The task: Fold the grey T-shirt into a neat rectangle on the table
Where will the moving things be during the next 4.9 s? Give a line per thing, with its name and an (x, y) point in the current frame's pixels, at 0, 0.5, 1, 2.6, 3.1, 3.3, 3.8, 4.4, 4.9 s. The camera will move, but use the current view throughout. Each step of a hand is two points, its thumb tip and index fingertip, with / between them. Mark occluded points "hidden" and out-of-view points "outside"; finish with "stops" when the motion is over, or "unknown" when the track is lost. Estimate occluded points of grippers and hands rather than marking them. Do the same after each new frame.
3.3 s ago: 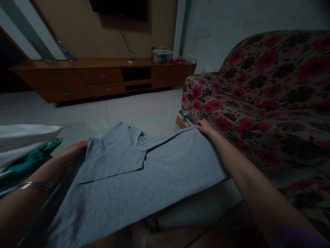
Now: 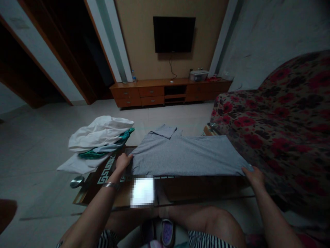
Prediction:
grey T-shirt: (183, 155) (175, 158) (160, 176) (176, 179) (173, 180) (166, 180) (162, 181) (162, 183) (164, 181)
left hand: (131, 156)/(128, 159) (126, 159)/(122, 163) (132, 165)/(131, 156) (165, 157)/(163, 149) (137, 154)/(138, 153) (141, 158)/(142, 158) (137, 156)/(137, 157) stops

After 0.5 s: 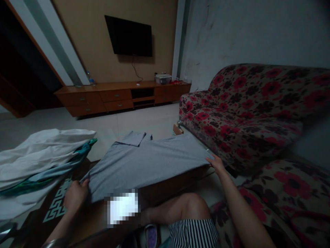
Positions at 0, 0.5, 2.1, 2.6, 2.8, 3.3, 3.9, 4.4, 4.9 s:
grey T-shirt: (147, 162) (133, 185) (151, 182) (146, 185) (138, 187) (135, 190) (136, 192) (138, 189) (137, 187)
left hand: (87, 179)/(83, 185) (94, 183)/(93, 174) (136, 164)/(133, 156) (103, 169)/(104, 168) (107, 173)/(109, 171) (102, 172)/(103, 172) (102, 174)/(104, 173) (102, 172)/(103, 172) (102, 171)/(103, 170)
right hand: (206, 158)/(207, 156) (198, 159)/(195, 158) (168, 137)/(168, 137) (133, 152)/(133, 152) (131, 139)/(131, 139) (121, 143)/(122, 143) (120, 148)/(124, 148) (122, 142)/(122, 142) (131, 148)/(132, 148)

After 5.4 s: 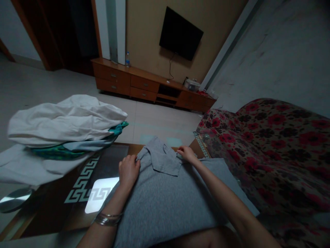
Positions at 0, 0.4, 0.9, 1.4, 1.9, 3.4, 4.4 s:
grey T-shirt: (178, 196) (178, 196) (180, 204) (179, 197) (172, 195) (169, 196) (168, 195)
left hand: (138, 160)/(137, 160) (137, 160)/(136, 160) (137, 161)/(136, 161) (136, 161)/(136, 161) (136, 161)/(136, 161) (134, 167)/(132, 167) (135, 162)/(136, 165)
right hand: (177, 151)/(176, 152) (180, 154)/(181, 155) (156, 179)/(156, 164) (170, 135)/(169, 134) (153, 139)/(153, 136) (158, 134)/(159, 132) (156, 139)/(159, 138)

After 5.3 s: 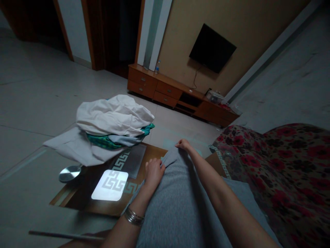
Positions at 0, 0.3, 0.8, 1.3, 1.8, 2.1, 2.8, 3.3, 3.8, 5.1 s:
grey T-shirt: (190, 208) (190, 208) (189, 199) (185, 198) (194, 201) (200, 200) (200, 194) (205, 198) (200, 195) (209, 197)
left hand: (163, 165)/(162, 166) (163, 160)/(162, 163) (160, 155)/(158, 155) (150, 157)/(146, 157) (132, 182)/(131, 177) (138, 174)/(132, 172) (176, 140)/(171, 140) (184, 143)/(185, 140) (201, 158)/(195, 148) (207, 162)/(207, 152)
right hand: (175, 146)/(178, 145) (189, 137)/(190, 135) (175, 136)/(175, 136) (173, 135)/(175, 135) (183, 151)/(181, 146) (205, 149)/(201, 144) (260, 211)/(263, 214) (219, 162)/(216, 162) (195, 151)/(194, 150) (243, 192)/(240, 185)

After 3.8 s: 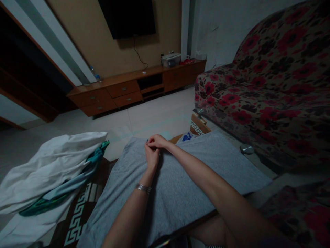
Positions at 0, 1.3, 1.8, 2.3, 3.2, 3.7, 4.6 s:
grey T-shirt: (173, 183) (177, 181) (172, 178) (173, 190) (170, 194) (169, 192) (170, 200)
left hand: (158, 147)/(149, 141) (161, 149)/(157, 140) unknown
right hand: (150, 144)/(150, 144) (209, 152)/(206, 146) (260, 176)/(266, 174) (260, 173)/(263, 171) (133, 148)/(138, 141) (130, 144)/(131, 139) (165, 177)/(156, 177)

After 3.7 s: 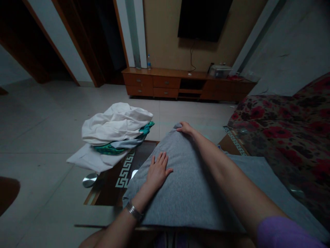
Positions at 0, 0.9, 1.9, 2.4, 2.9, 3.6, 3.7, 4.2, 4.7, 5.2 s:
grey T-shirt: (201, 187) (213, 194) (212, 193) (208, 191) (210, 191) (213, 194) (212, 194) (211, 192) (213, 194) (218, 195)
left hand: (172, 169)/(169, 157) (164, 163)/(164, 155) (164, 162)/(165, 154) (164, 161)/(164, 154) (163, 161)/(163, 154) (159, 159)/(160, 154) (163, 163)/(163, 157) (181, 169)/(181, 171) (180, 183)/(183, 182) (159, 167)/(163, 159)
right hand: (177, 131)/(177, 127) (214, 172)/(205, 168) (214, 167)/(209, 166) (213, 150)/(210, 150) (204, 155)/(204, 155) (214, 158)/(211, 155) (211, 162)/(210, 155) (210, 163)/(210, 156) (213, 163)/(207, 160) (214, 162)/(206, 157)

